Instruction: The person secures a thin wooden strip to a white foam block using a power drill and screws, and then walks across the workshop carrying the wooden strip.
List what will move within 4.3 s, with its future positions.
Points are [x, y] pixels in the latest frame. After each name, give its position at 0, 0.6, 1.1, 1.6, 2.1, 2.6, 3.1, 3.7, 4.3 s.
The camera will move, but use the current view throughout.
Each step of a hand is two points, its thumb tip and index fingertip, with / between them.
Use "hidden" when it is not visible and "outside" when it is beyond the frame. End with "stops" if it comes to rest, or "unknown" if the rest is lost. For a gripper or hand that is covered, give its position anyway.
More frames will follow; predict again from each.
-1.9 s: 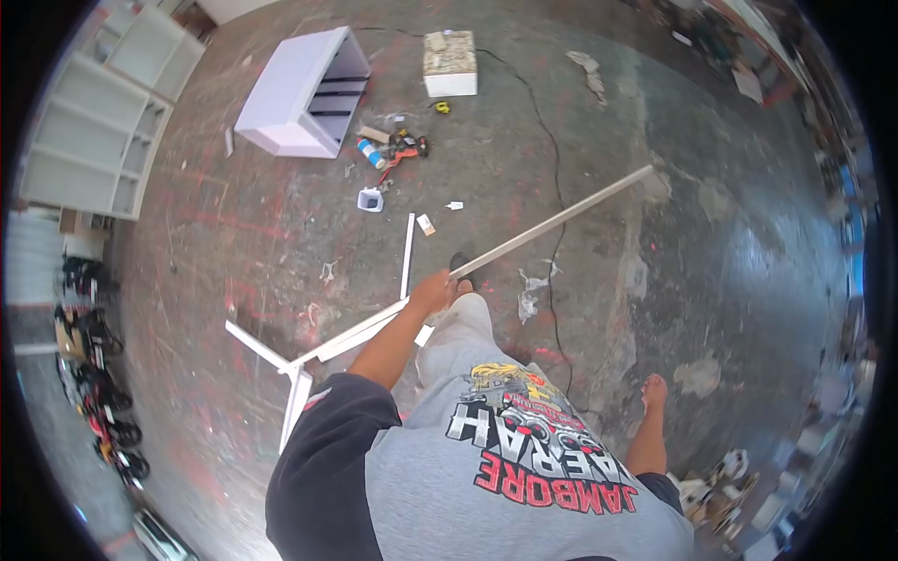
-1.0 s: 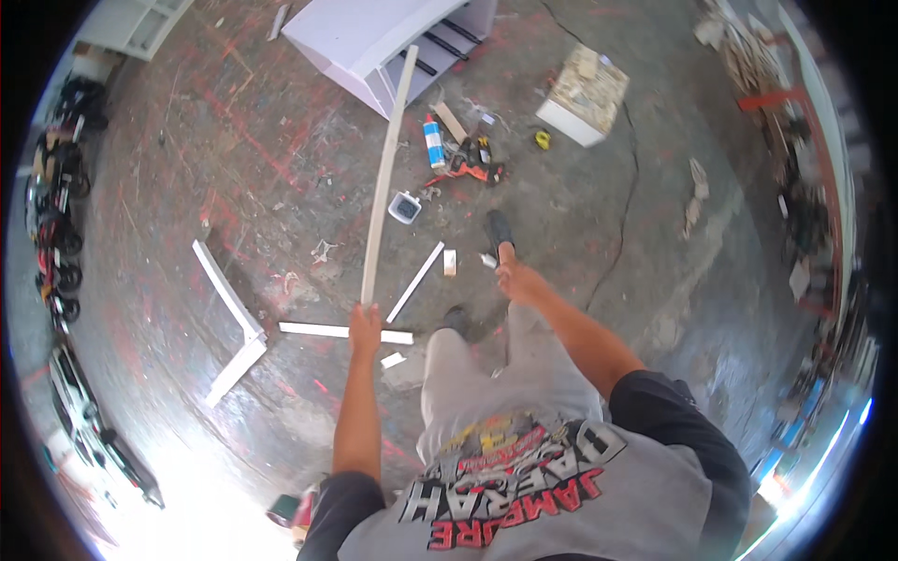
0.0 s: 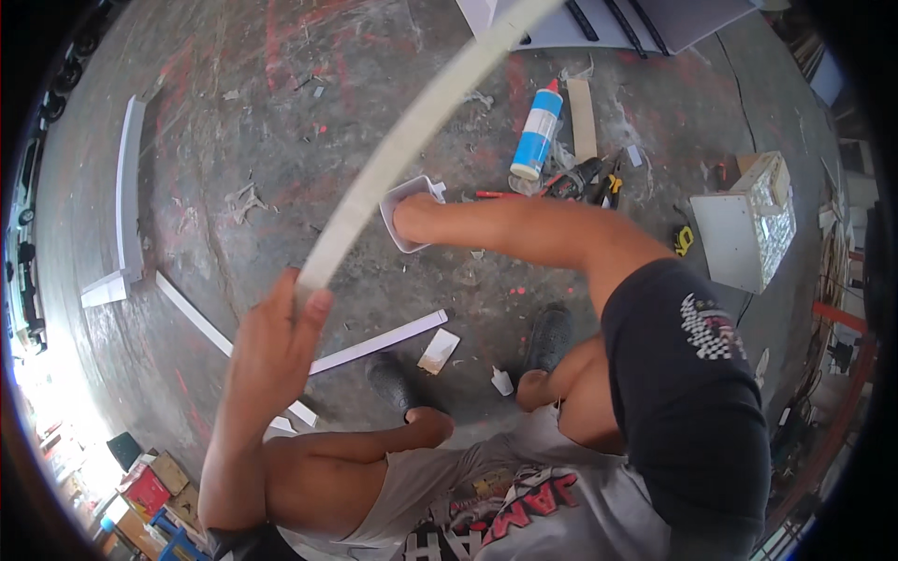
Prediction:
long thin wooden strip: [351, 213] [416, 207] [390, 192] [385, 232] [404, 244] [424, 238] stops
small dark screws: hidden hidden hidden hidden [450, 242] [425, 257] [418, 220] hidden hidden
left hand: [324, 297]/[307, 299] [349, 318]/[330, 322] [349, 268]/[331, 270] [347, 292]/[332, 288] [363, 275]/[370, 260] [393, 239]/[437, 236] [389, 233]/[419, 218] [380, 227]/[413, 218] [349, 228]/[356, 204]
right hand: [414, 236]/[412, 232] [385, 225]/[387, 224] [409, 230]/[408, 227] [438, 255]/[439, 244] [470, 258]/[436, 243] [433, 262]/[405, 251] [428, 223]/[414, 218] [418, 242]/[393, 224] [456, 250]/[445, 244]

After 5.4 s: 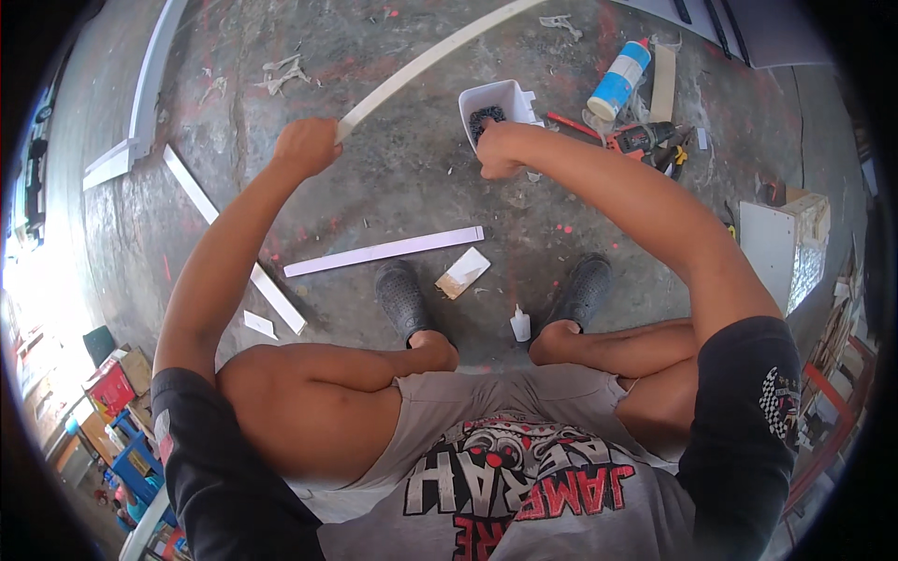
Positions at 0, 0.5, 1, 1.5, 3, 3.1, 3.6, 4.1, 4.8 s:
long thin wooden strip: [365, 108] [344, 158] [329, 162] [339, 212] [327, 199] [322, 202] [359, 229] [382, 226] [412, 214]
white plastic screw tub: [497, 116] [496, 117] [496, 115] [534, 60] [540, 67] stops
short white foam strip: [383, 251] [383, 251] [383, 251] [383, 251] [377, 252] [376, 251] [421, 214] [450, 208] [450, 208]
left hand: [336, 145]/[328, 135] [343, 213]/[326, 211] [332, 226]/[315, 219] [311, 260]/[299, 243] [289, 245]/[280, 231] [285, 246]/[276, 232] [314, 258]/[306, 241] [347, 259]/[337, 235] [377, 256]/[362, 223]
right hand: [501, 168]/[502, 157] [492, 170]/[506, 160] [496, 153]/[502, 138] [530, 82]/[534, 65] [470, 238]/[465, 227] [470, 237]/[466, 226] [532, 185]/[529, 173] [604, 219]/[593, 209] [582, 69]/[575, 54]

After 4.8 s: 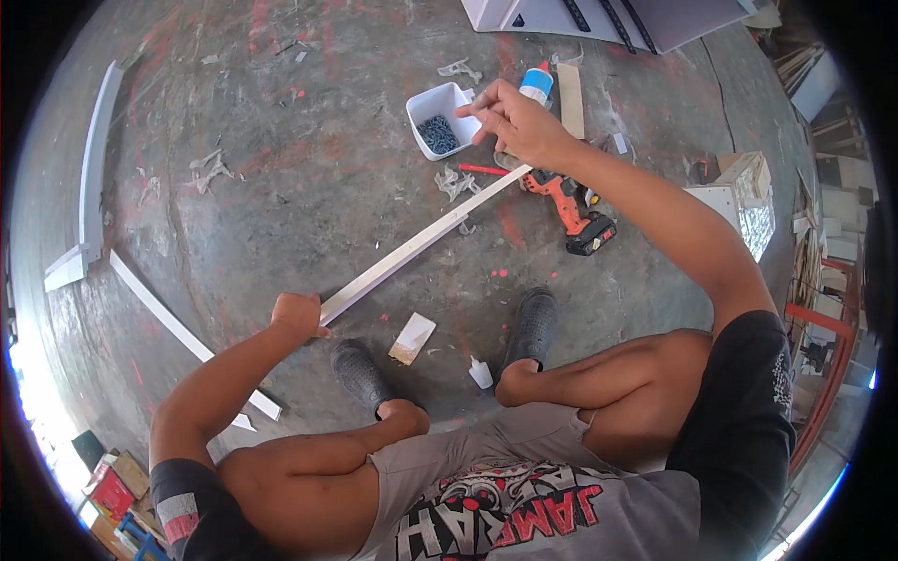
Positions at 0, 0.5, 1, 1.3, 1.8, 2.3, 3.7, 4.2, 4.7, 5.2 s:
long thin wooden strip: [354, 289] [417, 247] [417, 247] [417, 247] [417, 247] [417, 247] [329, 311] stops
orange and black cordless drill: [565, 205] [565, 205] [565, 205] [558, 183] [630, 193] [501, 306] [489, 309] [475, 286] [467, 284] [465, 283]
small dark screws: hidden [456, 202] [396, 259] [397, 267] [400, 279] [402, 290] hidden hidden hidden hidden
left hand: [329, 337]/[309, 307] [450, 209]/[454, 200] [429, 264]/[419, 264] [377, 307]/[367, 329] [382, 300]/[387, 309] [391, 285]/[402, 289] [391, 282]/[380, 252] [397, 280]/[395, 260] stops
right hand: [482, 116]/[473, 102] [470, 210]/[472, 193] [513, 229]/[524, 200] [548, 202]/[576, 162] [609, 204]/[618, 175] [507, 345]/[495, 309] [495, 338]/[486, 283] [488, 313]/[485, 275] [479, 308]/[481, 275] [478, 309]/[479, 274]

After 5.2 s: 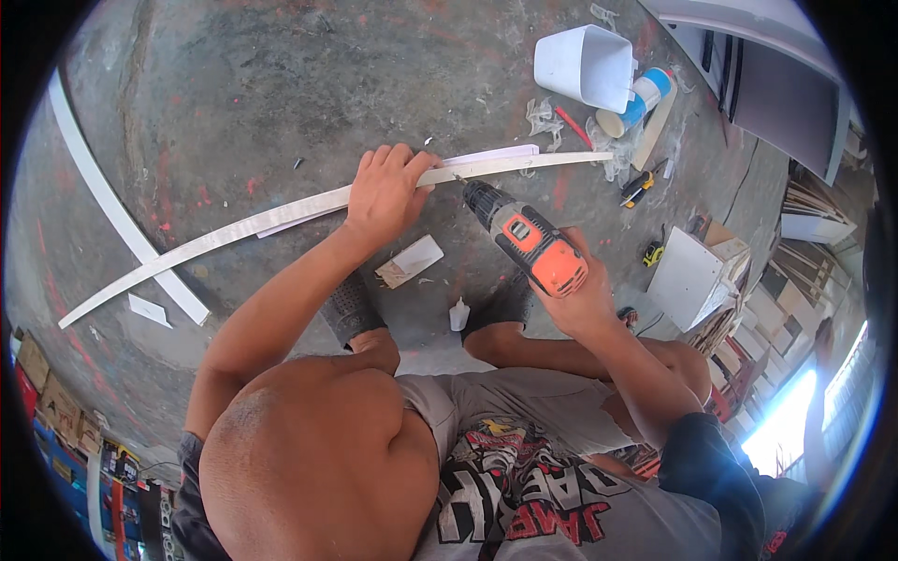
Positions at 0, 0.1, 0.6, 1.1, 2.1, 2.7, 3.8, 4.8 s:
orange and black cordless drill: [532, 244] [531, 244] [533, 243] [528, 235] [527, 229] [526, 226] [523, 228] [519, 267]
left hand: [423, 187]/[436, 164] [424, 187]/[437, 164] [423, 189]/[436, 165] [422, 187]/[434, 166] [423, 185]/[436, 165] [422, 185]/[435, 166] [422, 187]/[435, 166] [411, 181]/[404, 165]
right hand: [533, 276]/[549, 241] [533, 276]/[548, 241] [535, 276]/[549, 239] [530, 269]/[540, 237] [530, 261]/[549, 229] [531, 262]/[545, 218] [529, 258]/[545, 226] [525, 295]/[537, 254]

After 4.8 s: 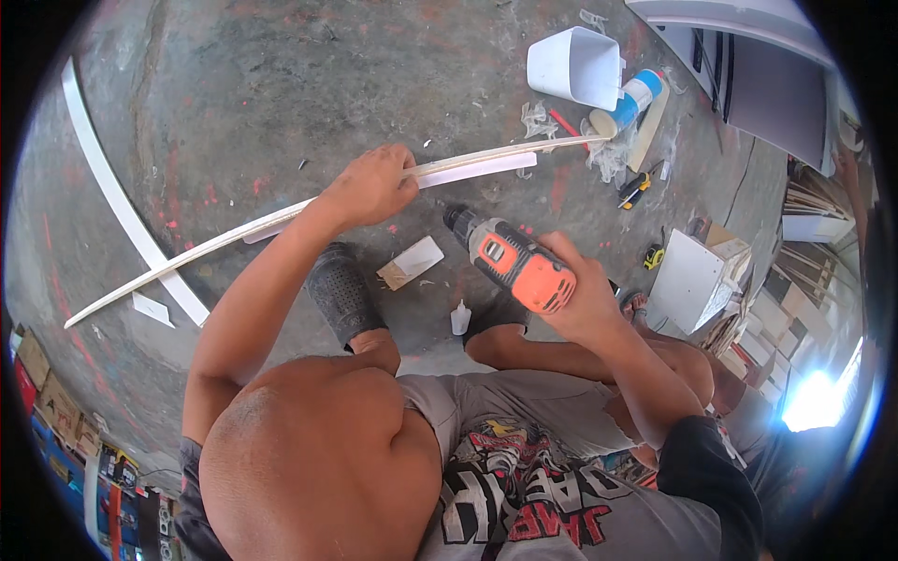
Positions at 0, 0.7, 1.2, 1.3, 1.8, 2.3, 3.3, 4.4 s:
long thin wooden strip: [320, 201] [326, 214] [323, 215] [323, 214] [320, 215] [320, 220] [441, 187] outside
short white foam strip: [424, 180] [424, 198] [425, 197] [425, 196] [427, 199] [422, 202] [587, 204] [675, 20]
orange and black cordless drill: [518, 264] [509, 257] [503, 255] [503, 254] [502, 256] [498, 269] [577, 277] [577, 277]
left hand: [411, 182]/[405, 168] [413, 198]/[412, 180] [412, 196]/[414, 179] [412, 196]/[413, 178] [413, 195]/[414, 180] [413, 199]/[413, 180] [440, 198]/[429, 182] unknown
right hand: [523, 289]/[534, 248] [521, 275]/[532, 247] [518, 276]/[529, 246] [518, 276]/[529, 245] [517, 276]/[528, 247] [511, 288]/[517, 255] [484, 204]/[495, 181] [420, 47]/outside

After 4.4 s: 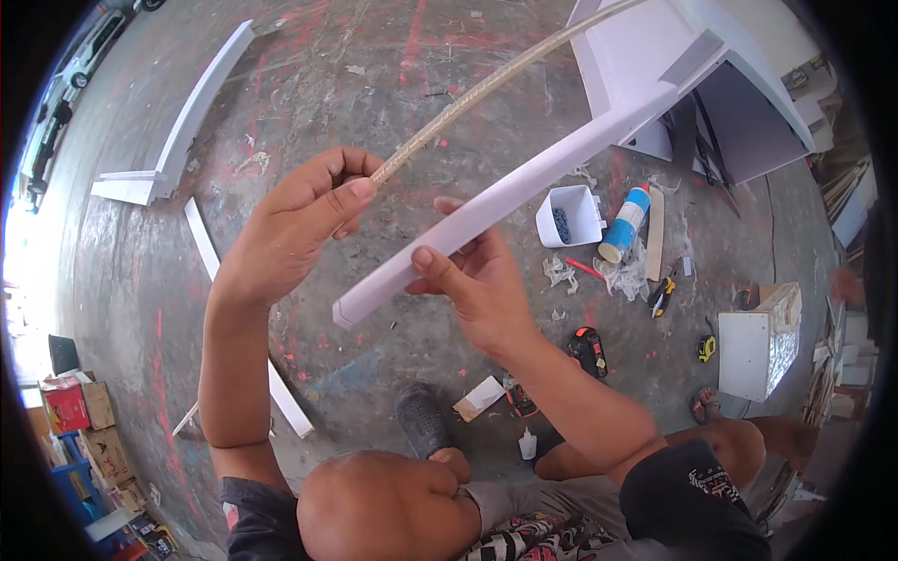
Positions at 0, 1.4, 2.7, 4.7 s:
long thin wooden strip: [386, 171] [462, 325] [451, 297] [451, 297]
short white foam strip: [519, 187] [449, 283] stops
left hand: [369, 181]/[383, 181] [411, 351]/[399, 329] [378, 309]/[375, 290] [439, 337]/[457, 319]
right hand: [422, 250]/[442, 208] [602, 261]/[591, 258] [486, 378]/[480, 344] [545, 407]/[536, 376]

